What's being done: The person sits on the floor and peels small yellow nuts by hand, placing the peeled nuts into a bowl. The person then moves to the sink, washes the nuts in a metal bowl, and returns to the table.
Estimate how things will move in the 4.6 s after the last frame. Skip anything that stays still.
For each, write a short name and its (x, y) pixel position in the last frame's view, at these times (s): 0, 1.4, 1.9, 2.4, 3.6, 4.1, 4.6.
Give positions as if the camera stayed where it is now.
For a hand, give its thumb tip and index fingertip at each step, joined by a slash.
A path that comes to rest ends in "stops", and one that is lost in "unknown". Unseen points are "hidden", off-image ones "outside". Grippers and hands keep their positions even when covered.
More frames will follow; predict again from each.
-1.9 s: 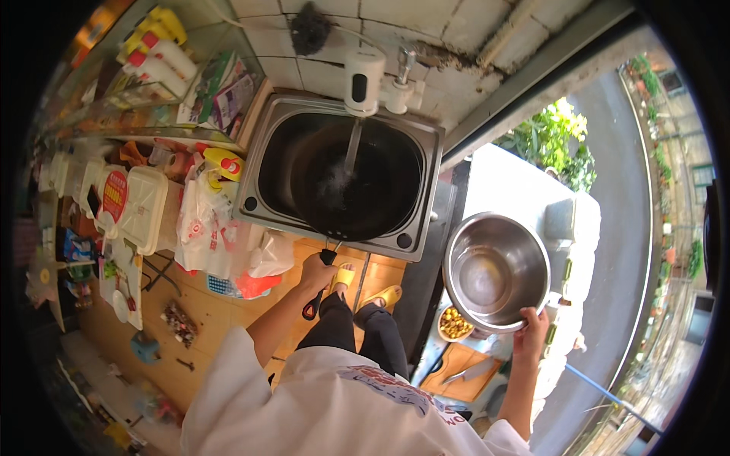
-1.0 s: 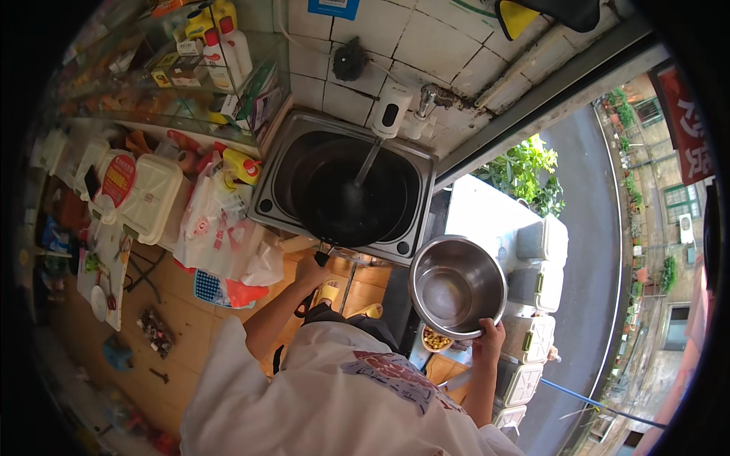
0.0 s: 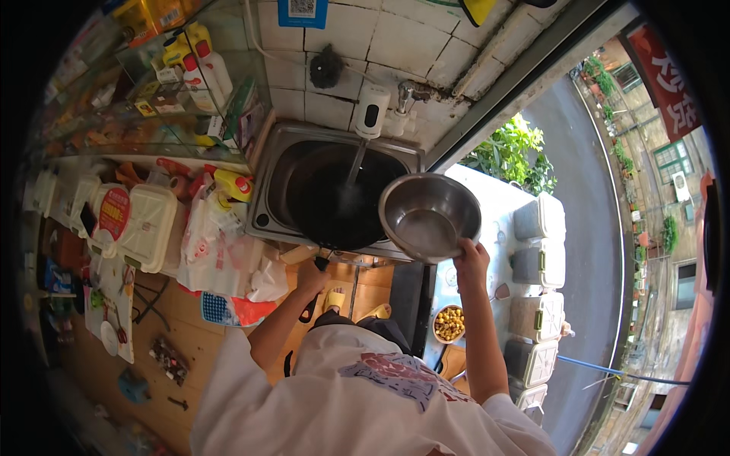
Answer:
black wok: (342, 199) (338, 217) (335, 217) (338, 207) (346, 196) (342, 193) (338, 195)
stainless steel bowl: (430, 217) (368, 185) (330, 170) (400, 185) (452, 232) (426, 195) (413, 192)
right hand: (459, 238)/(462, 242) (403, 186)/(404, 185) (361, 179)/(360, 171) (437, 187)/(439, 188) (480, 241)/(484, 245) (429, 191)/(437, 194) (422, 180)/(423, 180)

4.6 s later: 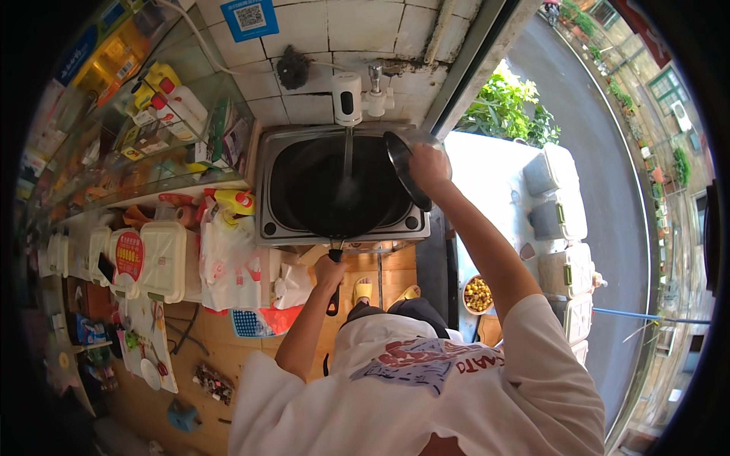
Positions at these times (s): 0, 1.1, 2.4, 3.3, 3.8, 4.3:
stainless steel bowl: (411, 169) (413, 172) (414, 173) (410, 168) (404, 175) (403, 191)
left hand: (344, 264)/(339, 266) (344, 264)/(339, 267) (343, 263)/(339, 266) (342, 271)/(337, 274) (340, 273)/(335, 275) (337, 280)/(333, 280)
right hand: (416, 155)/(418, 155) (422, 158)/(423, 157) (420, 159)/(425, 159) (420, 155)/(430, 161) (406, 166)/(415, 172) (398, 181)/(405, 180)

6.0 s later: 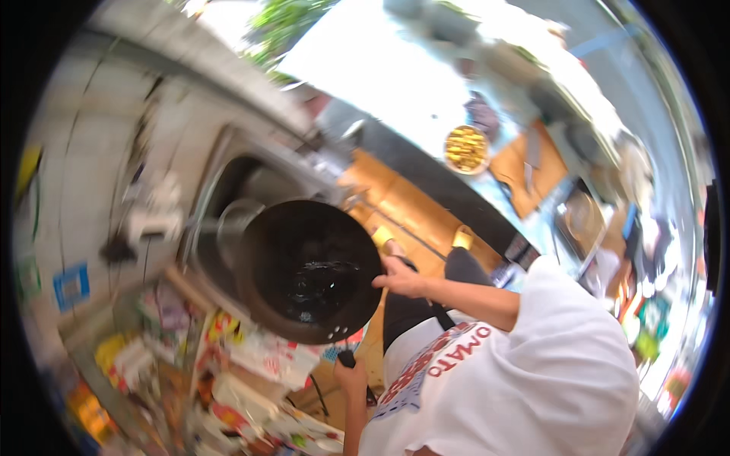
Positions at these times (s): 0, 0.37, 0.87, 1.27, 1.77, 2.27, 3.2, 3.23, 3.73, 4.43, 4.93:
black wok: (310, 271) (468, 209) (584, 211) (597, 223) (596, 217) (582, 207) stops
tan ceramic bowl with blue center: (467, 149) (467, 149) (467, 149) (467, 149) (467, 149) (464, 152) (366, 200) (351, 207) (262, 251) (268, 243) (266, 228)
batch of peeled yellow nuts: (467, 148) (467, 148) (467, 148) (467, 148) (467, 148) (459, 152) (373, 195) (359, 202) (276, 238) (251, 230) (251, 230)
left hand: (358, 357)/(351, 356) (399, 311)/(392, 309) (514, 257)/(511, 250) (543, 251)/(539, 247) (564, 252)/(553, 248) (442, 170)/(438, 169) (367, 238)/(362, 231) (356, 244)/(351, 237) (278, 267)/(286, 270) (285, 257)/(290, 261) (278, 243)/(285, 243)
right hand: (376, 286)/(367, 270) (466, 259)/(461, 241) (554, 255)/(555, 247) (568, 261)/(570, 257) (581, 256)/(578, 252) (514, 294)/(511, 295) (410, 200)/(401, 177) (394, 203)/(383, 182) (280, 228)/(286, 231) (264, 217)/(279, 219) (290, 221)/(288, 215)

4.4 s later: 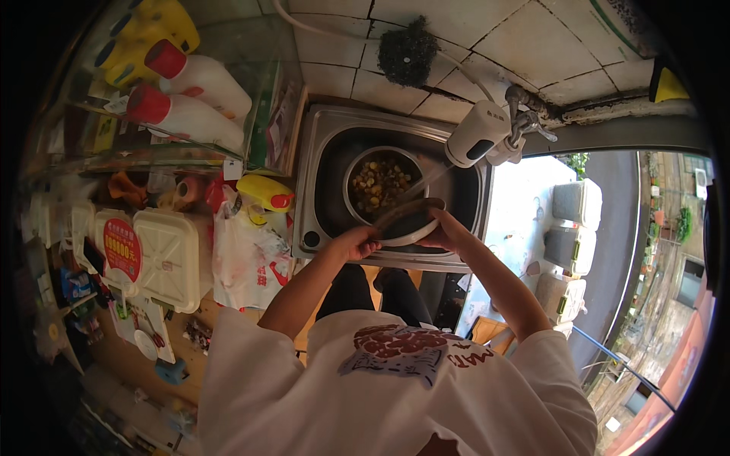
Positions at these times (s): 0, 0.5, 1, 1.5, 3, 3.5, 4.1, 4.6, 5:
tan ceramic bowl with blue center: (406, 223) (408, 208) (404, 195) (399, 191) (365, 185) (422, 227) (402, 197) (407, 225) (441, 246)
left hand: (378, 231)/(379, 239) (380, 213)/(379, 218) (383, 193)/(382, 192) (366, 180)/(367, 186) (318, 183)/(312, 167) (383, 212)/(387, 211) (370, 199)/(368, 189) (374, 218)/(379, 227) (361, 190)/(346, 183)
right hand: (429, 210)/(421, 217) (425, 230)/(422, 220) (420, 211)/(431, 198) (382, 228)/(372, 208) (412, 202)/(422, 198) (438, 243)/(437, 228) (425, 198)/(421, 191) (424, 239)/(408, 238) (453, 257)/(444, 246)

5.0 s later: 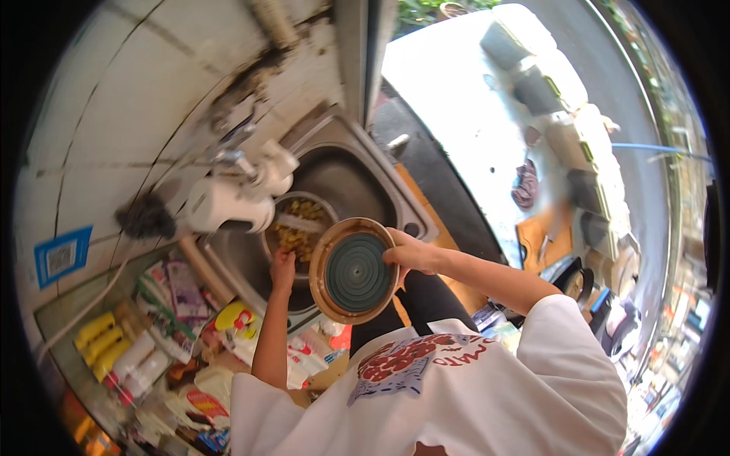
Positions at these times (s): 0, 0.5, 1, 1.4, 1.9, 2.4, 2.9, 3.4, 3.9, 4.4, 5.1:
tan ceramic bowl with blue center: (355, 270) (484, 174) (504, 172) (499, 166) stops
batch of peeled yellow nuts: (299, 228) (295, 242) (290, 242) (310, 233) (316, 220) (310, 220) (302, 231) (304, 232) (304, 232) (310, 222) (319, 232)
chrome tap handle: (234, 146) (234, 146) (234, 146) (234, 146) (234, 146) (230, 140) (206, 200) (243, 142) (289, 87) (282, 74) hidden
left hand: (294, 249)/(285, 248) (310, 245)/(297, 233) (318, 246)/(290, 226) (333, 252)/(328, 236) (332, 215)/(326, 203) (347, 232)/(336, 215) (347, 253)/(344, 241) (340, 267)/(337, 261) (338, 272)/(334, 265) (350, 235)/(342, 223) (312, 221)/(293, 209)
right hand: (386, 258)/(376, 250) (487, 191)/(486, 189) (496, 185)/(489, 185) (470, 161)/(467, 160) (406, 146)/(402, 143) (259, 150)/(246, 127) (213, 208)/(217, 187) (207, 158)/(224, 158) (266, 30)/(284, 43) (331, 69)/(304, 43) (314, 207)/(303, 202)

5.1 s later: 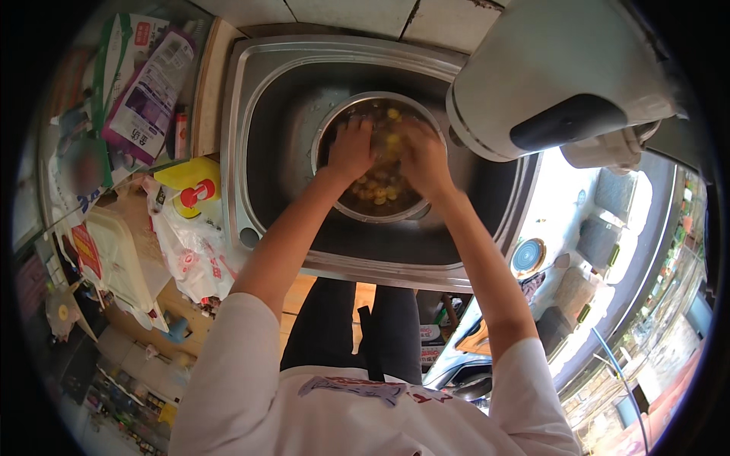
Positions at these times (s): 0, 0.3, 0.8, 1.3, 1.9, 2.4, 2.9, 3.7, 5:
stainless steel bowl: (379, 157) (379, 157) (379, 157) (375, 165) (355, 182) (356, 188) (359, 187) (364, 184) (351, 191)
batch of peeled yellow nuts: (380, 169) (378, 175) (373, 163) (364, 174) (347, 181) (349, 191) (351, 189) (355, 187) (344, 193)
left hand: (372, 147)/(367, 116) (372, 171)/(361, 156) (368, 222)/(375, 202) (335, 201)/(327, 187) (304, 192)/(301, 176) (305, 192)/(305, 173) (314, 189)/(311, 177) (322, 178)/(317, 174) (306, 176)/(301, 170)
right hand: (408, 143)/(401, 125) (383, 147)/(389, 138) (390, 209)/(385, 194) (351, 191)/(353, 161) (377, 211)/(364, 199) (425, 130)/(400, 130) (421, 125)/(399, 127) (420, 120)/(397, 124) (400, 128)/(373, 131)

